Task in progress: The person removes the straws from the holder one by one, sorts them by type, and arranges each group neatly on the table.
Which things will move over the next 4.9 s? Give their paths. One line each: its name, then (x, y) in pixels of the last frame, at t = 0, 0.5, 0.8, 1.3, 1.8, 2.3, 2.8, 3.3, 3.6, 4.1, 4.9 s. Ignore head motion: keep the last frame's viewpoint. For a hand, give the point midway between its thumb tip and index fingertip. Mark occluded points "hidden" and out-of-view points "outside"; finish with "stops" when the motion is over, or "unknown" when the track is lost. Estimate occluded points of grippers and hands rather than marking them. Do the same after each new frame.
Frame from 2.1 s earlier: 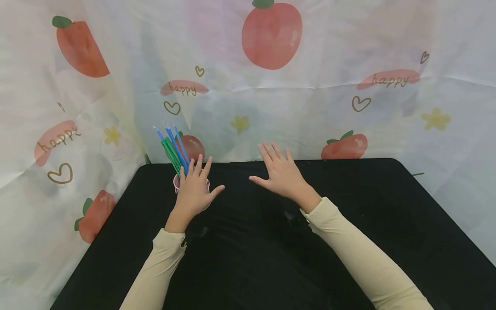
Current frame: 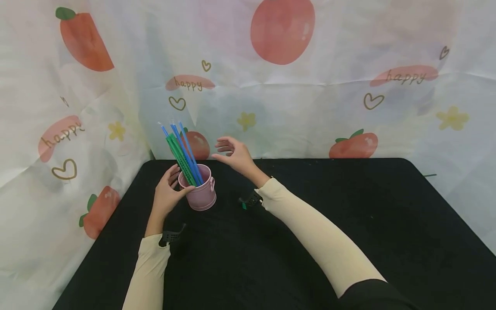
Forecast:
blue wrapped straw: (192, 156) (192, 156) (192, 156) (192, 156) (190, 154) (188, 155) (188, 155) (194, 150) (196, 144) (196, 130) (222, 124)
right hand: (224, 148) (214, 150) (210, 152) (207, 154) (203, 158) (201, 158) (201, 160) (205, 151) (207, 144) (208, 126) (234, 120)

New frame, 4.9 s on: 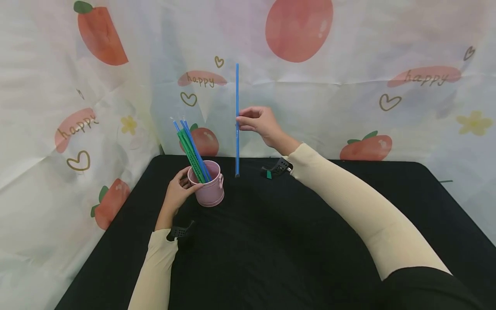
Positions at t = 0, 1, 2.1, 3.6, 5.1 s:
blue wrapped straw: (237, 121) (288, 164) (300, 192) (299, 200) (292, 198)
right hand: (246, 118) (296, 157) (308, 185) (306, 193) (306, 176)

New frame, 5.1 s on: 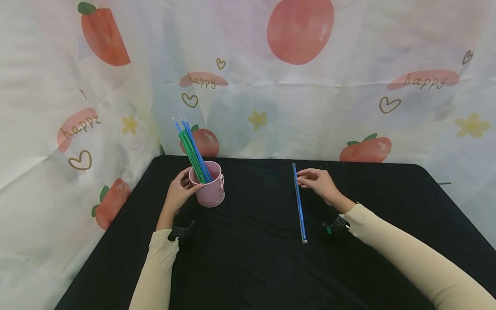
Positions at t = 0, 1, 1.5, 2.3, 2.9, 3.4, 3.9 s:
right hand: (306, 177) (271, 149) (247, 142) (216, 151) (208, 157) stops

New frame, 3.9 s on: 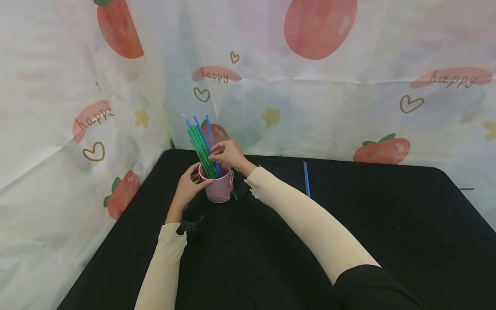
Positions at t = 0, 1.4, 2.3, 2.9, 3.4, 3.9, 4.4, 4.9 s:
green wrapped straw: hidden (200, 159) (207, 148) (210, 133) (214, 123) (228, 121) (258, 131) (281, 152)
right hand: (219, 156) (212, 170) (216, 153) (217, 134) (220, 123) (236, 123) (264, 133) (287, 152)

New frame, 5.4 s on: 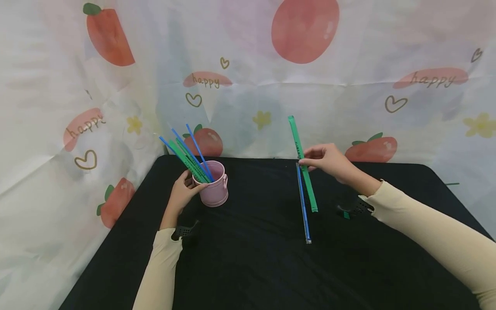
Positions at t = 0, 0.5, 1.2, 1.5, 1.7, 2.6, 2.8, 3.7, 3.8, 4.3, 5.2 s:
green wrapped straw: (303, 164) (334, 175) (349, 185) (349, 190) (348, 193) (346, 197) (347, 199) stops
right hand: (309, 161) (338, 168) (352, 177) (352, 183) (352, 185) (350, 190) (350, 191) (350, 194) (350, 194) (352, 196) (355, 193)

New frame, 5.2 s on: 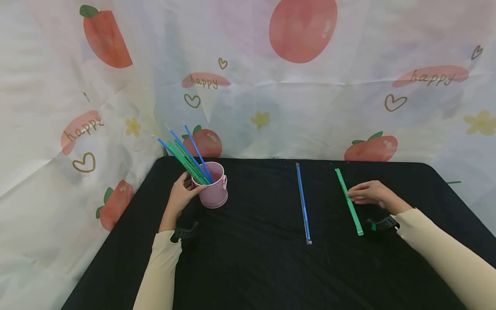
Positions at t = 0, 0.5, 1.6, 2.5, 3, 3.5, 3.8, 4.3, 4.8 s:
right hand: (355, 193) (359, 190) (353, 167) (308, 145) (284, 140) (260, 140) (250, 139) (233, 139) (220, 146)

